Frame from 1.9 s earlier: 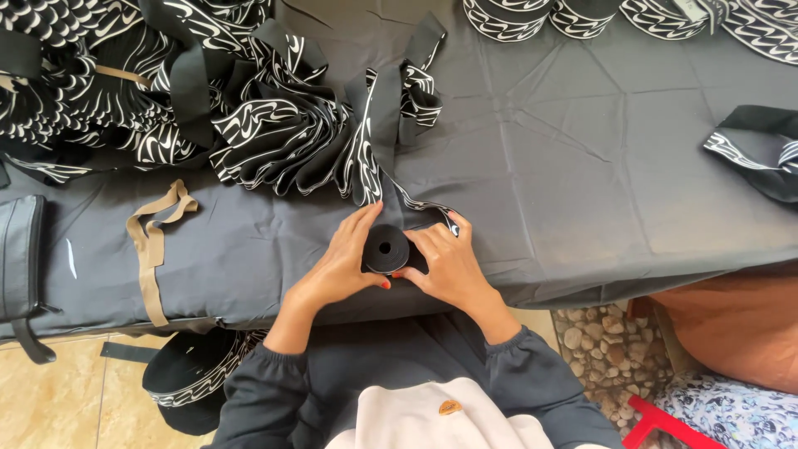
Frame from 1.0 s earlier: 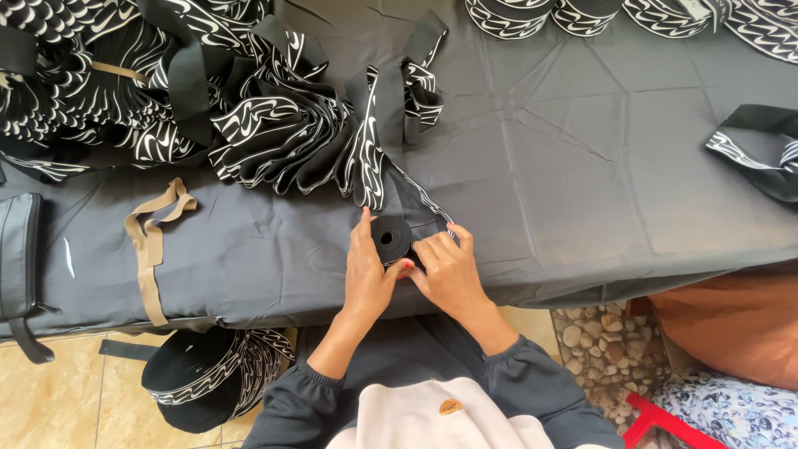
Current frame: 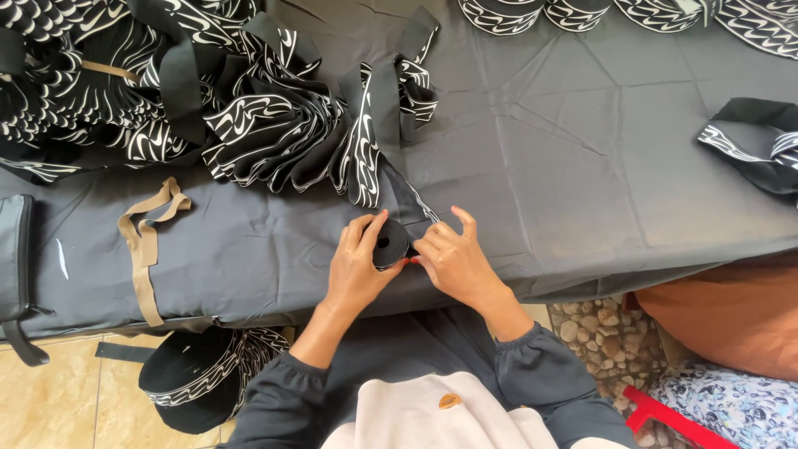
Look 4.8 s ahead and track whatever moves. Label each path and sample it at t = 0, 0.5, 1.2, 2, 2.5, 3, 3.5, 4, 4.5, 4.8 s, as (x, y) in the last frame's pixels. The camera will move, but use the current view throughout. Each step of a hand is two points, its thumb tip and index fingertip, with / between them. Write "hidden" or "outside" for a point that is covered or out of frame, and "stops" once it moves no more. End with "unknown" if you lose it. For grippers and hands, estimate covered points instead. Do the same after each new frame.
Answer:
roll of black-and-white elastic band: (388, 243) (387, 244) (382, 244) (418, 280) (426, 281) (418, 253) (415, 243) stops
left hand: (400, 262)/(385, 214) (401, 264)/(399, 229) (401, 251)/(383, 225) (382, 239)/(427, 261) (379, 254)/(420, 261) (405, 264)/(400, 229) (395, 240)/(383, 222) (377, 243)/(360, 216) (375, 247)/(399, 214) (383, 243)/(379, 234)
right hand: (418, 253)/(421, 248) (429, 252)/(412, 247) (457, 232)/(439, 223) (397, 315)/(439, 247) (408, 313)/(447, 235) (398, 284)/(435, 214) (386, 270)/(423, 206) (385, 268)/(418, 203) (390, 271)/(405, 211) (396, 262)/(407, 210)

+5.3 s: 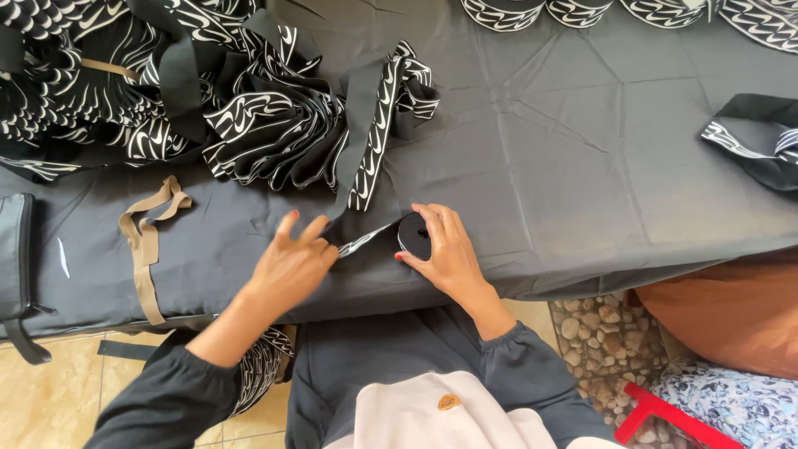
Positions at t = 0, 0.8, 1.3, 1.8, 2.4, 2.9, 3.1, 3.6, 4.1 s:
left hand: (329, 257)/(325, 257) (374, 252)/(395, 220) (417, 270)/(389, 226) (407, 261)/(394, 225) (406, 257)/(391, 229) (395, 253)/(391, 241) (409, 268)/(385, 232) (402, 266)/(394, 226) (367, 250)/(383, 242)
right hand: (400, 254)/(414, 207) (400, 254)/(415, 208) (415, 280)/(416, 200) (406, 284)/(396, 220) (422, 267)/(407, 205) (399, 254)/(410, 205) (406, 277)/(412, 211) (431, 269)/(404, 210) (409, 264)/(415, 203)

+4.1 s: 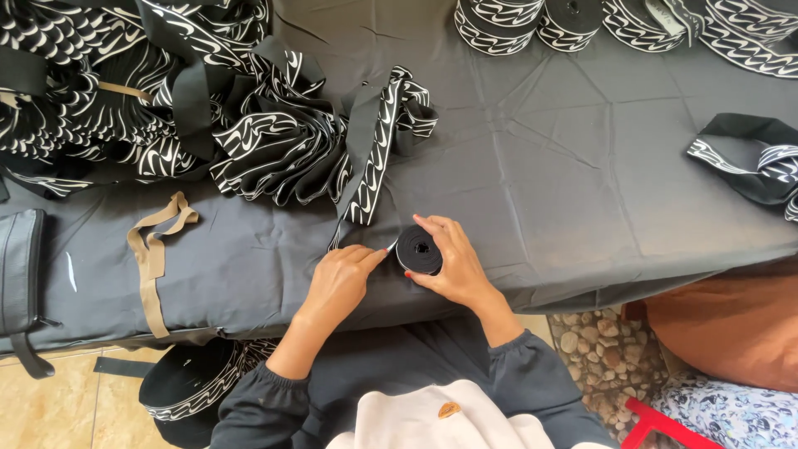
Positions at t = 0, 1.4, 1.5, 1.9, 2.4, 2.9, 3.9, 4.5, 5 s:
left hand: (368, 263)/(383, 255) (407, 269)/(389, 247) (409, 269)/(389, 246) (393, 268)/(379, 250) (410, 270)/(385, 248) (397, 273)/(383, 246) (389, 273)/(381, 243) (404, 268)/(389, 233) (387, 268)/(382, 239)
right hand: (409, 277)/(414, 217) (398, 304)/(393, 243) (417, 299)/(397, 235) (415, 275)/(396, 235) (406, 276)/(408, 225) (417, 280)/(408, 219) (399, 264)/(419, 215) (431, 267)/(439, 211) (423, 278)/(406, 215)

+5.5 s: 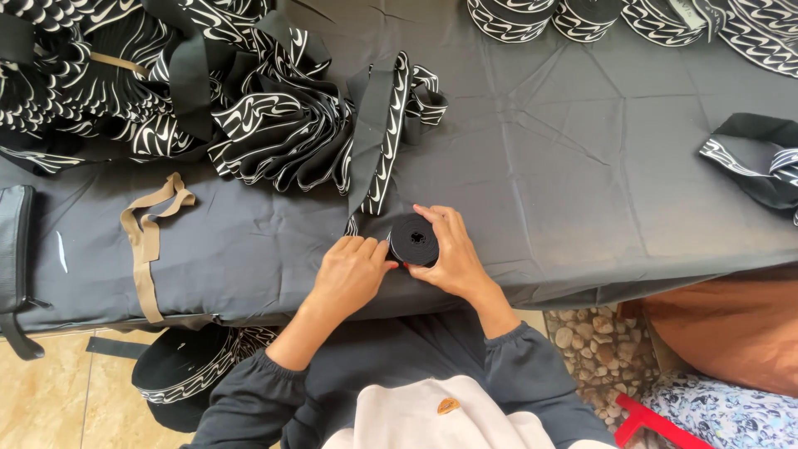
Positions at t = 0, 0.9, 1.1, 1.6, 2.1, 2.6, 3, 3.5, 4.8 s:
roll of black-and-white elastic band: (414, 239) (416, 239) (417, 240) (416, 240) (421, 235) (423, 235) (423, 231) (405, 246) (377, 252)
left hand: (393, 262)/(383, 246) (409, 263)/(382, 239) (403, 264)/(383, 239) (385, 254)/(373, 251) (405, 273)/(397, 239) (403, 260)/(396, 240) (385, 259)/(368, 228) (425, 277)/(385, 214) (383, 282)/(377, 232)
right hand: (413, 267)/(415, 207) (420, 280)/(406, 204) (418, 273)/(403, 210) (398, 260)/(418, 210) (406, 269)/(433, 201) (434, 281)/(397, 208) (415, 272)/(411, 210) (399, 263)/(407, 219) (496, 147)/(502, 120)

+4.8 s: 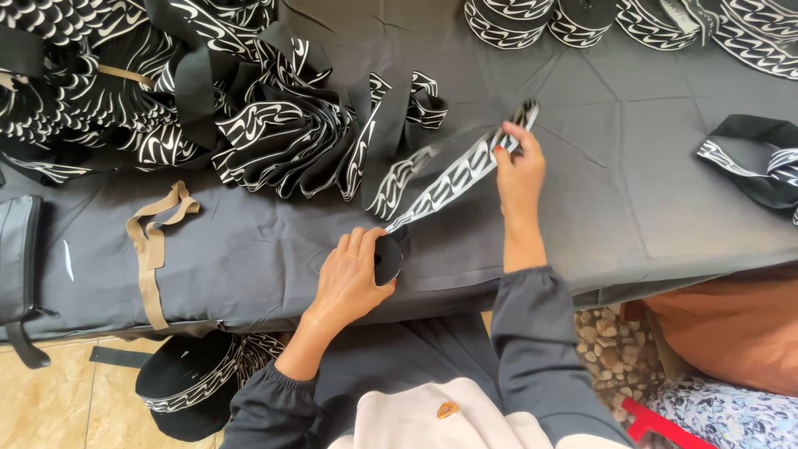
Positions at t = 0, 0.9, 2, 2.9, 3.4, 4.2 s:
left hand: (387, 286)/(381, 236) (386, 286)/(383, 234) (393, 271)/(386, 218) (397, 288)/(352, 217) (405, 277)/(368, 210) (390, 292)/(381, 227)
right hand: (498, 153)/(503, 126) (419, 242)/(416, 249) (425, 257)/(415, 253) (394, 284)/(403, 229) (408, 271)/(422, 241) (416, 272)/(414, 238)

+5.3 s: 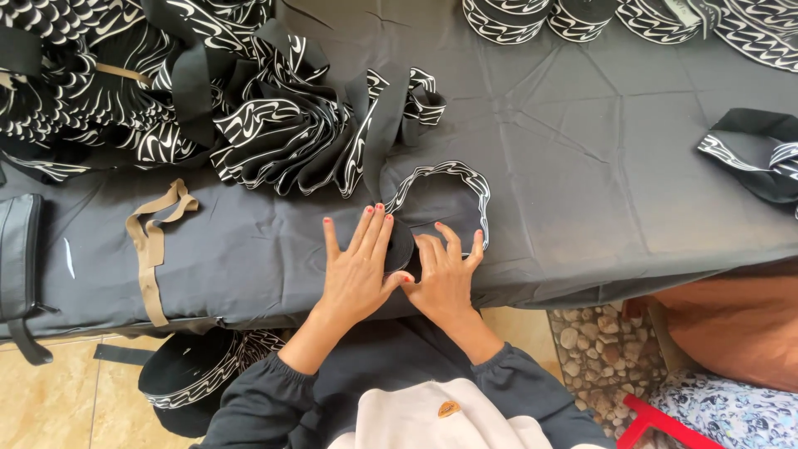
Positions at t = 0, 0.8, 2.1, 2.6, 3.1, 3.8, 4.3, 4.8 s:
left hand: (415, 278)/(390, 216) (385, 258)/(357, 207) (390, 272)/(375, 214) (398, 274)/(350, 221) (380, 282)/(368, 204) (400, 276)/(351, 231) (378, 282)/(333, 240) (372, 278)/(356, 209)
right hand: (400, 265)/(415, 240) (391, 273)/(413, 237) (400, 276)/(413, 265) (400, 265)/(406, 233) (385, 271)/(404, 230) (395, 272)/(408, 246) (394, 258)/(404, 234) (392, 259)/(405, 235)

